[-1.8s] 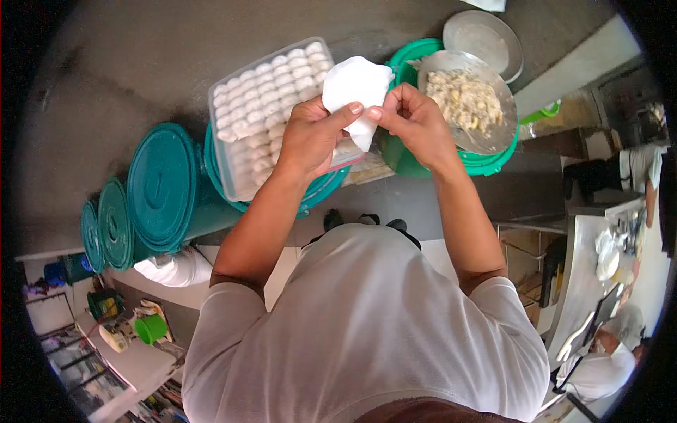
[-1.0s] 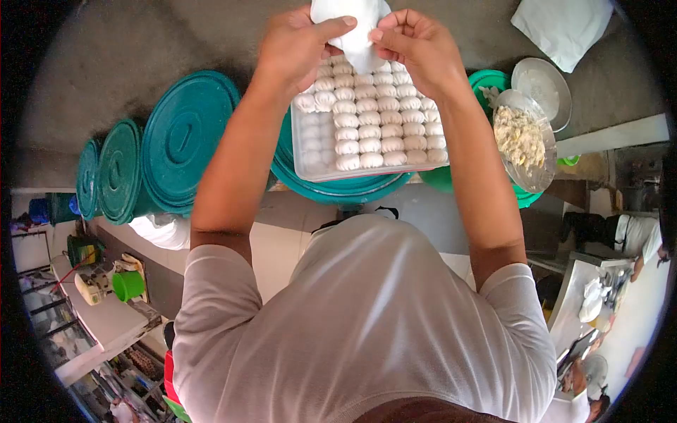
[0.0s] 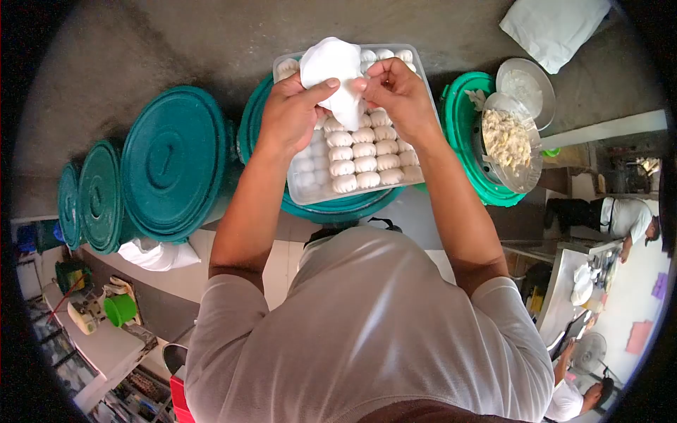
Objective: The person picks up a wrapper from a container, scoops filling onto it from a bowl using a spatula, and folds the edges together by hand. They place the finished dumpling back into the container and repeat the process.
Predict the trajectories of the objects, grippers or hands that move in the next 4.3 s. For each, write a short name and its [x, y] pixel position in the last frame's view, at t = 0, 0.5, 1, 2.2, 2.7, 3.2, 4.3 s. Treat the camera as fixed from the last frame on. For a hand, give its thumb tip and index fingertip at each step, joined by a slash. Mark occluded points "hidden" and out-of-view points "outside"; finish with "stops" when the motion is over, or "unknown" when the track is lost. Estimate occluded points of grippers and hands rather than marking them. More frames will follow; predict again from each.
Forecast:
stack of white dough wrappers: [332, 72] [295, 83] [305, 74] [326, 88] [341, 66] [376, 82] [376, 82]
white dumpling wrapper: hidden hidden hidden [360, 117] [453, 122] [526, 196] [517, 208]
left hand: [335, 79]/[339, 68] [280, 78]/[283, 62] [300, 80]/[305, 71] [322, 88]/[331, 79] [327, 57]/[335, 45] [501, 163]/[502, 151] [498, 155]/[498, 155]
right hand: [358, 79]/[369, 72] [412, 65]/[414, 57] [319, 81]/[337, 85] [357, 92]/[354, 85] [480, 106]/[461, 100] [544, 200]/[536, 187] [535, 206]/[524, 199]

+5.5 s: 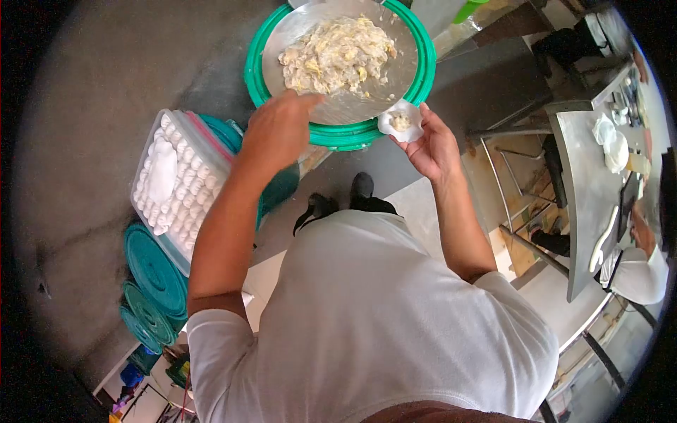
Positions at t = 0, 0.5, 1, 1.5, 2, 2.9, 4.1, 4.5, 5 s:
white dumpling wrapper: [401, 122] [401, 123] [398, 121] [395, 123] [396, 129] [385, 134] [224, 196] [168, 249] [153, 279]
flat metal spatula: [334, 99] [336, 102] [327, 112] [366, 124] [360, 143] [360, 138] [283, 110] stops
left hand: [303, 108]/[316, 95] [301, 110]/[317, 98] [295, 117]/[307, 107] [327, 150]/[343, 134] [316, 158]/[333, 143] [315, 146]/[332, 135] [257, 208]/[233, 168] [177, 256]/[169, 235] [163, 281]/[146, 266]
right hand: [425, 102]/[405, 99] [425, 105]/[407, 104] [421, 99]/[405, 99] [420, 101]/[398, 98] [423, 107]/[400, 104] [409, 109]/[384, 114] [254, 210]/[240, 151] [196, 252]/[180, 230] [161, 279]/[152, 272]

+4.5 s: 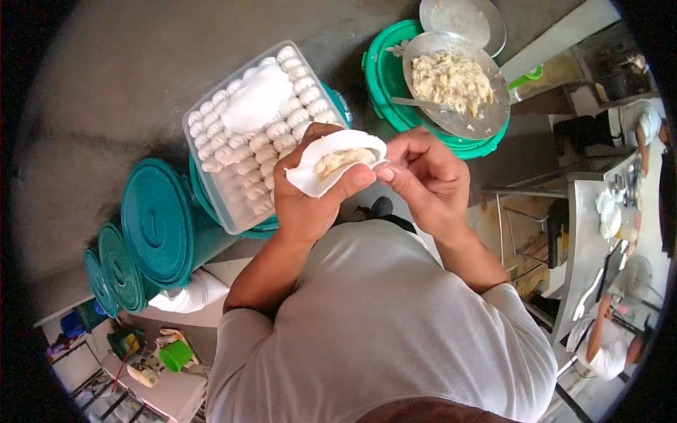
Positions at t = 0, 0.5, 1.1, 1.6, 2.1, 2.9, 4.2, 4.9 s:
white dumpling wrapper: [336, 161] [266, 197] [248, 208] [282, 205] [295, 200] [296, 196] [268, 177] [186, 202]
left hand: [370, 169]/[359, 143] [273, 208]/[253, 178] [242, 231]/[223, 207] [292, 239]/[274, 216] [294, 227]/[271, 203] [276, 207]/[261, 192] [260, 193]/[252, 164] [178, 209]/[169, 198]
right hand: [381, 178]/[389, 142] [276, 203]/[269, 188] [250, 228]/[225, 216] [299, 228]/[289, 215] [304, 226]/[297, 214] [284, 207]/[280, 189] [258, 168]/[279, 176] [217, 168]/[184, 129]

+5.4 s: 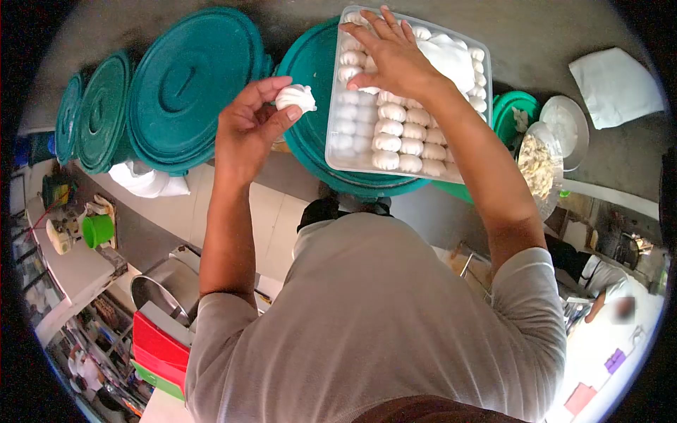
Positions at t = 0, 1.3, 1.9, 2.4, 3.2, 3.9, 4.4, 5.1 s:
stack of white dough wrappers: [446, 63] [446, 63] [446, 63] [444, 70] [467, 80] [450, 75] [449, 84] [442, 79]
white dumpling wrapper: [295, 99] [373, 96] [380, 81] [399, 82] hidden hidden hidden hidden
left hand: [299, 105]/[291, 81] [373, 105]/[383, 84] [386, 93]/[389, 64] [420, 52]/[406, 47] [463, 73]/[474, 58] [455, 76]/[460, 59] [449, 84]/[462, 71] [446, 86]/[462, 75]
right hand: [350, 84]/[345, 21] [402, 107]/[403, 102] [452, 99]/[453, 87] [477, 110]/[476, 103] [471, 86]/[473, 80] [470, 81]/[478, 88] [466, 96]/[468, 99] [461, 93]/[463, 95]

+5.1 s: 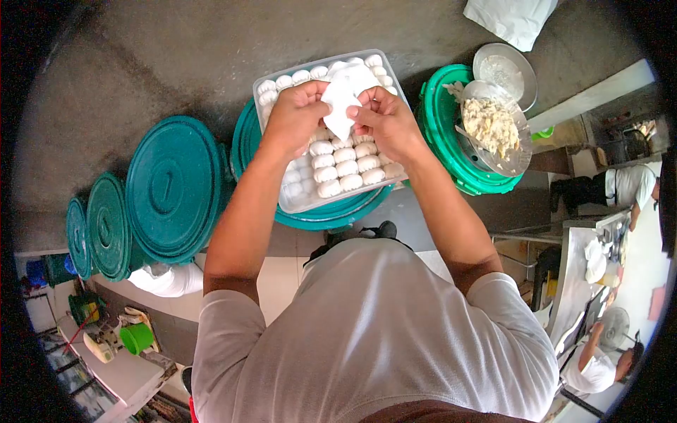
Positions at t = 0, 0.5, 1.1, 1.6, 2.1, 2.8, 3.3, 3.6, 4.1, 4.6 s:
white dumpling wrapper: [345, 123] [385, 112] [491, 181] [510, 203] [511, 196] [514, 187] stops
flat metal spatula: [467, 136] [467, 136] [467, 136] [480, 134] [476, 146] [499, 164] [511, 182] stops
left hand: [334, 106]/[344, 90] [304, 90]/[315, 71] [463, 121]/[470, 107] [480, 127]/[484, 125] [474, 134]/[476, 134] [497, 156]/[497, 155] [506, 170]/[509, 170] [503, 174]/[505, 173] [513, 172]/[516, 171] [507, 174]/[510, 172]
right hand: [350, 104]/[357, 104] [393, 97]/[380, 86] [507, 175]/[496, 167] [524, 198]/[513, 192] [527, 190]/[515, 185] [530, 181]/[518, 175] [529, 183]/[519, 177] [533, 188]/[522, 179] [533, 183]/[517, 176] [533, 183]/[519, 175]

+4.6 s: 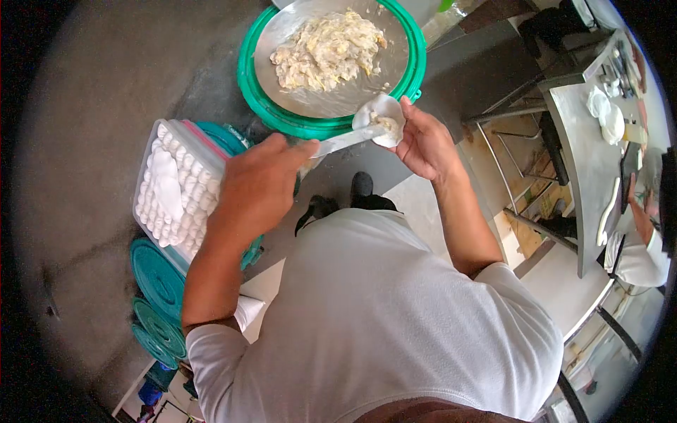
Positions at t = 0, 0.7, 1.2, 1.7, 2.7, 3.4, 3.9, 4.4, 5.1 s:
white dumpling wrapper: [380, 121] [351, 108] [286, 134] [211, 214] [167, 314] [175, 329] [181, 329] [178, 312] [175, 312]
flat metal spatula: [349, 139] [270, 104] stops
left hand: [298, 159]/[313, 141] [338, 107]/[345, 100] [288, 176]/[285, 133] [248, 262]/[213, 191] [187, 315]/[154, 309] [190, 343]/[166, 323] [200, 335]/[173, 321] [189, 321]/[167, 303] [185, 318]/[162, 302]
right hand: [408, 95]/[379, 98] [373, 91]/[353, 87] [310, 161]/[301, 111] [246, 232]/[225, 172] [187, 335]/[162, 332] [189, 330]/[182, 327] [193, 333]/[181, 329] [200, 310]/[184, 309] [189, 310]/[173, 312]

